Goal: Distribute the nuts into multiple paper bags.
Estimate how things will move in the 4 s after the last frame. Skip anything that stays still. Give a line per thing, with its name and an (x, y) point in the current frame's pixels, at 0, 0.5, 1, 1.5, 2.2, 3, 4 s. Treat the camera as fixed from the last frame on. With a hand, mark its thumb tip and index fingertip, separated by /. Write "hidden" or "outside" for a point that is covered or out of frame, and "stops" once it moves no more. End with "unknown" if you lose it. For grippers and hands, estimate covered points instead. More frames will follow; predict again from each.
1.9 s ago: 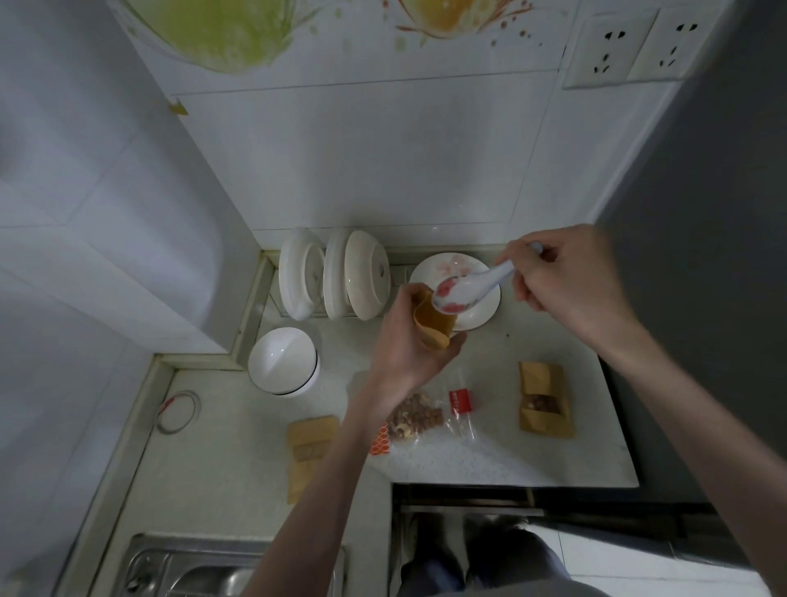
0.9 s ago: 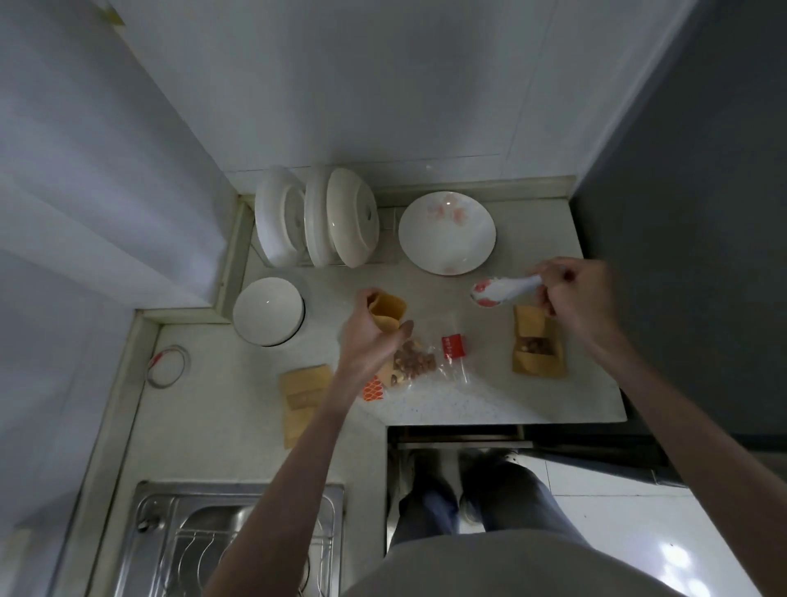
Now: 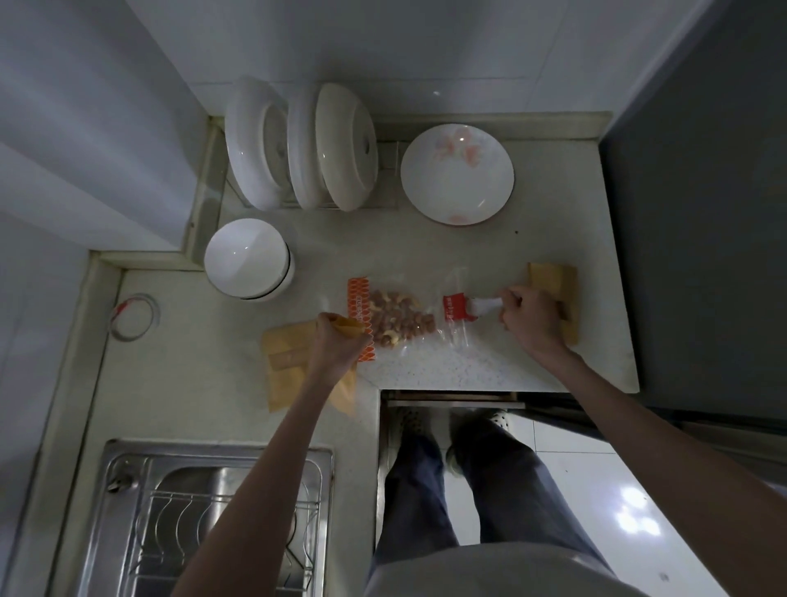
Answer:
white ceramic spoon with red pattern: (480, 305) (456, 315) (427, 326) (411, 326) (416, 330) (442, 311) (501, 316)
clear plastic bag of nuts with red trim: (409, 318) (406, 319) (396, 319) (386, 320) (388, 320) (404, 319) (409, 319)
left hand: (371, 338)/(343, 318) (376, 335)/(353, 316) (378, 340)/(361, 320) (375, 342)/(359, 323) (373, 338)/(375, 325) (370, 337)/(369, 330) (374, 339)/(373, 333)
right hand: (507, 298)/(504, 312) (474, 301)/(475, 321) (451, 310)/(452, 334) (431, 325)/(418, 334) (441, 323)/(433, 325) (467, 310)/(459, 308) (526, 313)/(515, 316)

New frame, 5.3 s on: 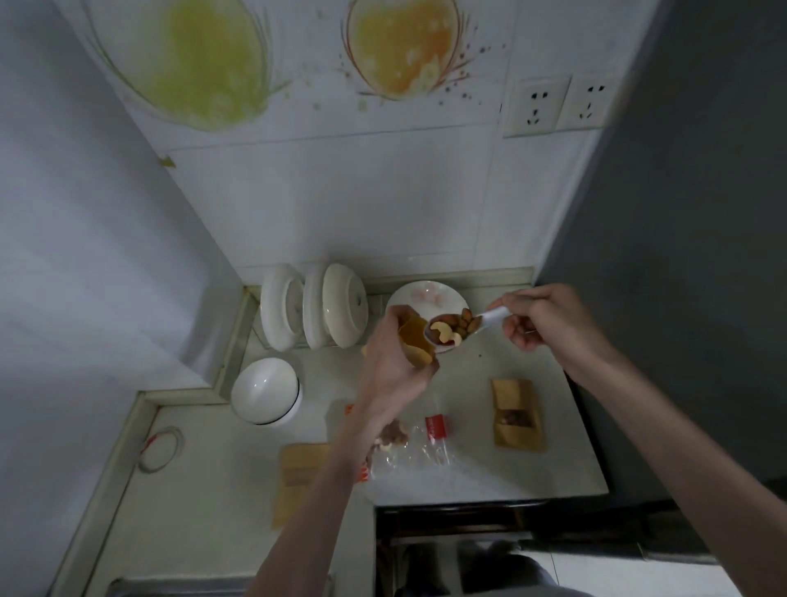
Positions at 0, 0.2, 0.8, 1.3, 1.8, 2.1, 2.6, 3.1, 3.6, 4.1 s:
white ceramic spoon with red pattern: (475, 324) (474, 312) (481, 310) (486, 315) (487, 320) (489, 320) (483, 320) (474, 316) (486, 306) (490, 383)
kraft paper bag with window: (414, 343) (418, 332) (432, 335) (440, 341) (443, 345) (445, 345) (443, 346) (435, 342) (417, 354) (359, 400)
left hand: (437, 361)/(415, 315) (440, 352)/(419, 309) (455, 347)/(447, 301) (463, 357)/(444, 311) (466, 361)/(448, 316) (467, 361)/(451, 316) (465, 359)/(446, 313) (458, 358)/(439, 313) (437, 378)/(416, 334) (374, 401)/(357, 370)
right hand: (506, 301)/(487, 310) (505, 290)/(485, 300) (513, 286)/(493, 298) (515, 288)/(496, 303) (516, 291)/(499, 309) (519, 290)/(500, 309) (513, 285)/(494, 307) (507, 277)/(485, 301) (525, 276)/(504, 298) (513, 362)/(499, 375)

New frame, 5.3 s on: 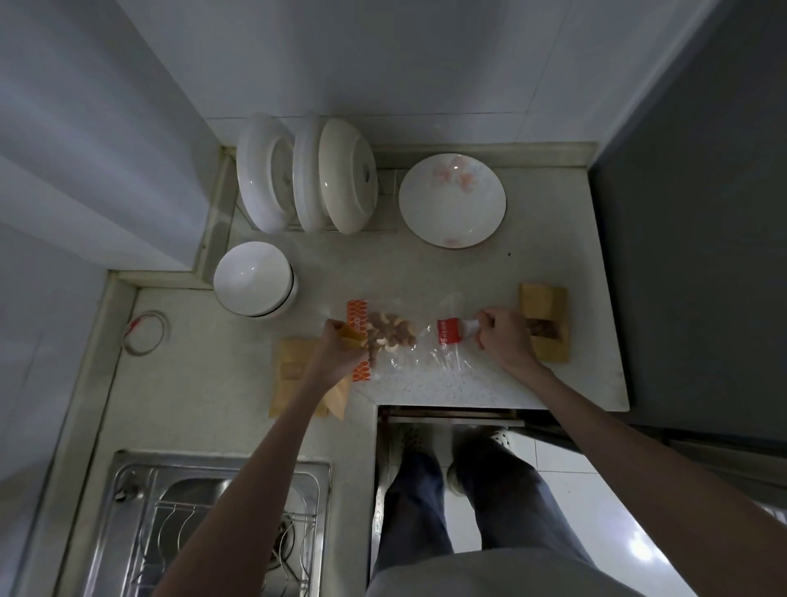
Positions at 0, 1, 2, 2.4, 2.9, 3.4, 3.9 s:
white ceramic spoon with red pattern: (465, 329) (399, 333) (426, 331) (472, 324) (504, 304) (538, 216) (568, 159)
kraft paper bag with window: (343, 373) (342, 370) (337, 366) (338, 365) (370, 322) (448, 247) (485, 208)
clear plastic bag of nuts with red trim: (406, 337) (384, 339) (394, 339) (393, 339) (400, 344) stops
left hand: (368, 354)/(348, 328) (367, 345)/(355, 325) (357, 339)/(348, 325) (356, 340)/(345, 326) (391, 330)/(376, 300) (470, 271)/(454, 207) (513, 226)/(492, 151)
right hand: (483, 318)/(478, 335) (420, 320)/(416, 335) (451, 333)/(442, 326) (498, 323)/(486, 323) (540, 302)/(527, 304) (597, 194)/(571, 200) (637, 121)/(607, 134)

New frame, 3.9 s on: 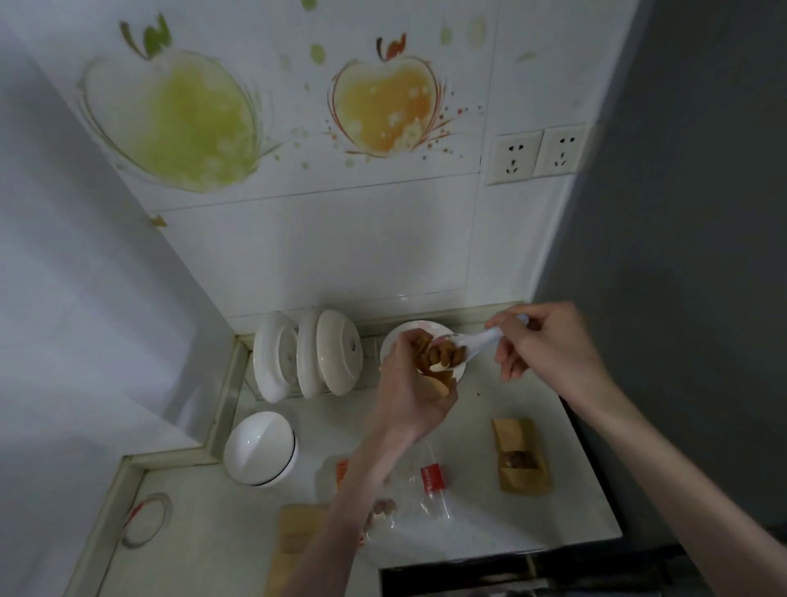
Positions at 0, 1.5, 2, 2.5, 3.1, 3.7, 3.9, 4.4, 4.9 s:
white ceramic spoon with red pattern: (471, 343) (514, 352) (502, 376) (515, 417) (545, 501) (599, 544) (608, 534) (605, 515) (539, 502)
kraft paper bag with window: (434, 373) (434, 416) (424, 446) (433, 437) (481, 461) (540, 497) (549, 488) (546, 482) (549, 475)
left hand: (455, 382)/(430, 339) (446, 443)/(437, 389) (421, 432)/(394, 393) (421, 407)/(412, 383) (484, 422)/(481, 417) (521, 474)/(522, 475) (528, 462)/(531, 459) (521, 456)/(520, 451) (457, 464)/(462, 452)
right hand: (502, 320)/(486, 330) (554, 339)/(531, 343) (542, 367)/(522, 373) (518, 356)/(510, 377) (499, 442)/(502, 453) (558, 472)/(555, 474) (566, 465)/(561, 466) (569, 460)/(576, 473) (532, 433)/(526, 448)

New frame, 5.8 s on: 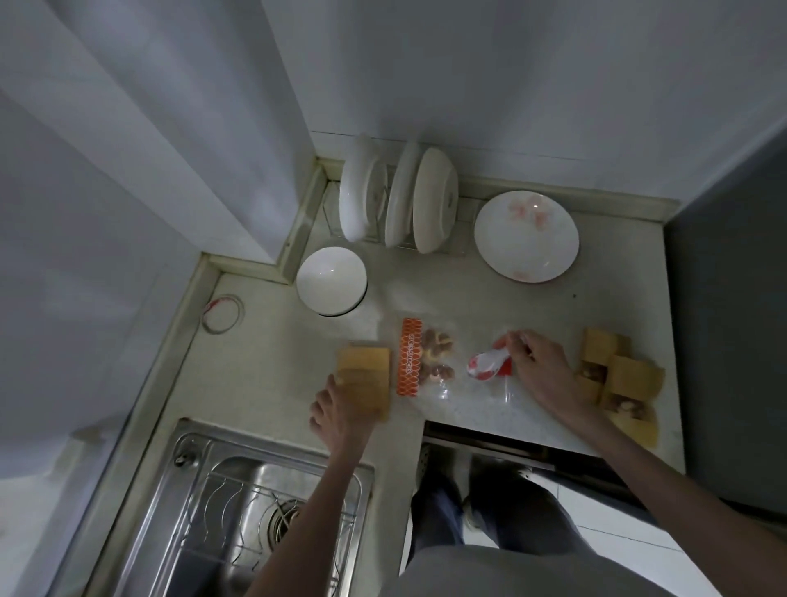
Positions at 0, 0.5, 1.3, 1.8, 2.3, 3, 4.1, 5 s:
white ceramic spoon with red pattern: (496, 359) (517, 386) (665, 350) (754, 346) (729, 369) (701, 394) hidden (608, 404)
kraft paper bag with window: (363, 382) (383, 351) (660, 218) (707, 214) (711, 250) (655, 301) (597, 293) (477, 343)
left hand: (383, 415)/(329, 379) (370, 377)/(364, 370) (617, 236)/(644, 213) (688, 195)/(693, 192) (662, 243)/(696, 239) (623, 288)/(615, 297) (590, 299)/(644, 252) (494, 356)/(488, 331)
right hand: (509, 337)/(495, 347) (503, 337)/(504, 365) (626, 241)/(629, 254) (678, 215)/(707, 242) (678, 253)/(685, 299) (643, 292)/(681, 334) (624, 297)/(667, 328) (585, 327)/(582, 359)

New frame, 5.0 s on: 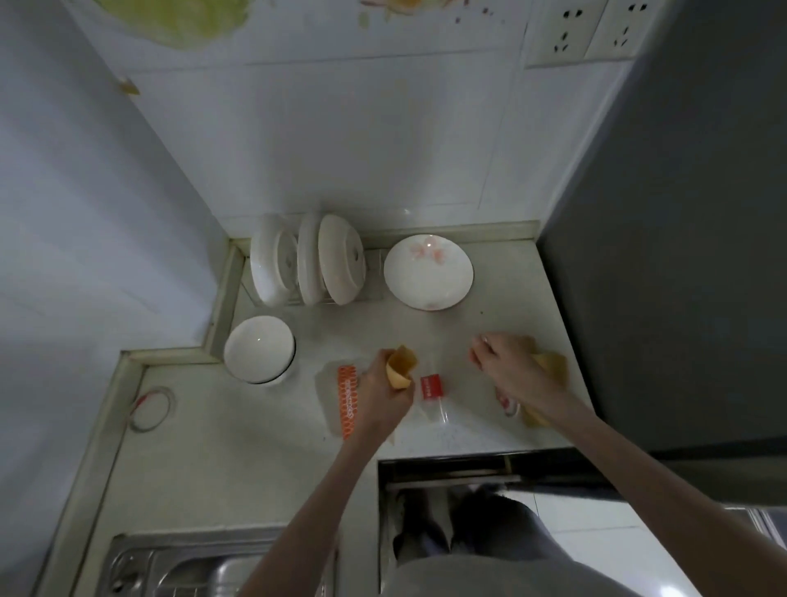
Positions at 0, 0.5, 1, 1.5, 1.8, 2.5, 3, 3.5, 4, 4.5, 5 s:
white ceramic spoon with red pattern: (504, 394) (476, 387) (449, 373) (445, 370) (436, 375) (416, 372) (399, 371) (391, 375) (395, 374) (404, 362) (449, 356)
kraft paper bag with window: (398, 372) (337, 420) (350, 412) (351, 390) (353, 395) (354, 388) (352, 389) (350, 393) (355, 398) (341, 393) (342, 387)
clear plastic bag of nuts with red trim: (392, 400) (392, 400) (395, 389) (401, 371) (401, 372) (393, 365) (384, 364) (381, 364) (381, 366) (379, 360) (379, 358)
left hand: (412, 379)/(404, 359) (352, 409)/(350, 411) (364, 386)/(356, 391) (366, 386)/(364, 384) (370, 387)/(369, 379) (371, 375)/(372, 365) (364, 378)/(366, 368) (358, 376)/(363, 369) (361, 380)/(365, 379) (345, 376)/(352, 368) (348, 368)/(354, 365)
right hand: (473, 335)/(474, 361) (479, 356)/(472, 376) (461, 356)/(458, 372) (462, 360)/(462, 379) (451, 367)/(458, 387) (438, 354)/(431, 368) (414, 345)/(414, 365) (414, 355)/(413, 373) (416, 377)/(408, 382) (428, 360)/(415, 355) (473, 353)/(462, 355)

